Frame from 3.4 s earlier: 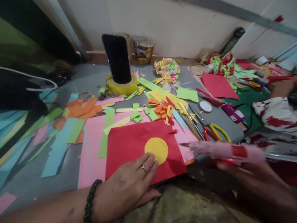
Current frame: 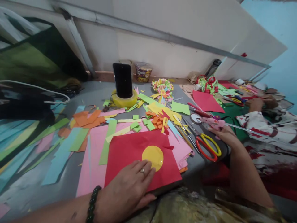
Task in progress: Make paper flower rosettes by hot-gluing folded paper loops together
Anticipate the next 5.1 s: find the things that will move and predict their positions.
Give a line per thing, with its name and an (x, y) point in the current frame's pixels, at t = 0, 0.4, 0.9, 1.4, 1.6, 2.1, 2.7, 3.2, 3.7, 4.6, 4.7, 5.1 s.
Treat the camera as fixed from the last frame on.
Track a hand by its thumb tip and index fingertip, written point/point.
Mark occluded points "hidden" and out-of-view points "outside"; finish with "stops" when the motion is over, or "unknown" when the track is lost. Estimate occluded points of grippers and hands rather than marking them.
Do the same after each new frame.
orange paper loop: hidden hidden hidden (161, 118) (161, 118) (164, 105) (169, 98) (156, 117) outside (171, 149) (169, 149) (159, 122)
left hand: (155, 196)/(155, 171) (155, 195)/(155, 171) (153, 194)/(155, 170) (155, 196)/(156, 169) (156, 196)/(156, 169) (157, 197)/(155, 171) (147, 169)/(152, 144) (166, 125)/(158, 122) (150, 114)/(145, 112) (149, 170)/(149, 174) (149, 169)/(149, 172) (144, 171)/(150, 167)
right hand: (206, 129)/(218, 133) (217, 135)/(222, 137) (173, 123)/(169, 121) (162, 120)/(160, 115) (162, 119)/(159, 118) (165, 106)/(162, 106) (167, 101)/(164, 100) (156, 117)/(154, 117) outside (170, 154)/(167, 143) (168, 153)/(165, 144) (159, 127)/(157, 122)

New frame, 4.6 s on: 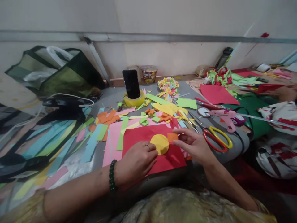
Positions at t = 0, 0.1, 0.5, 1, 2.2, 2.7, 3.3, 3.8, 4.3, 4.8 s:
orange paper loop: (173, 137) (172, 138) (163, 116) (169, 132) (162, 121) stops
green paper loop: (145, 123) (145, 123) (145, 123) (145, 123) (161, 129) (156, 134) (168, 146) stops
left hand: (156, 156)/(156, 161) (156, 156)/(156, 160) (152, 159)/(158, 156) (151, 160)/(157, 156) (154, 159)/(159, 157) (159, 133)/(163, 131) (148, 136)/(153, 134) (152, 159)/(158, 159) (152, 162)/(158, 159) (151, 165)/(162, 155)
right hand: (172, 141)/(170, 133) (170, 141)/(169, 134) (163, 120)/(162, 116) (168, 132)/(166, 128) (163, 130)/(161, 129) (162, 137)/(157, 136) (173, 149)/(166, 147) (173, 151)/(165, 152) (171, 153)/(165, 152) (169, 150)/(164, 152)

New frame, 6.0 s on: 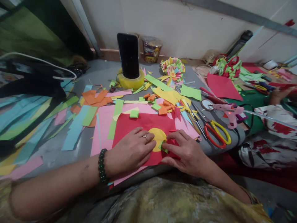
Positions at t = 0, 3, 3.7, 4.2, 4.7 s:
pink hot glue gun: (231, 111) hidden hidden (254, 114) hidden
left hand: (152, 149)/(153, 147) (152, 152)/(155, 149) (151, 150)/(155, 149) (148, 150)/(157, 147) (146, 150)/(157, 147)

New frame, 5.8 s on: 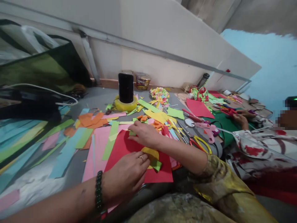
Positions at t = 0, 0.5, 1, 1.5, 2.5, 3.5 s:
green paper loop: (133, 133) (154, 136) (158, 152) (158, 155) stops
left hand: (145, 169)/(149, 169) (145, 160)/(145, 165) (144, 163)/(146, 170) stops
right hand: (128, 137)/(129, 132) (159, 138)/(155, 139) (161, 156)/(160, 156) (161, 158)/(160, 158) (159, 160)/(156, 163) (164, 158)/(160, 156)

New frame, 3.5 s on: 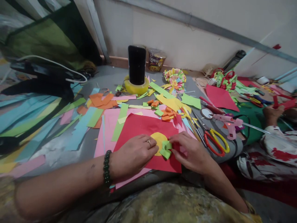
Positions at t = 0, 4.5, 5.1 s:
green paper loop: (167, 146) (159, 148) (159, 148)
left hand: (152, 151)/(155, 153) (141, 148)/(152, 147) (142, 148)/(152, 150)

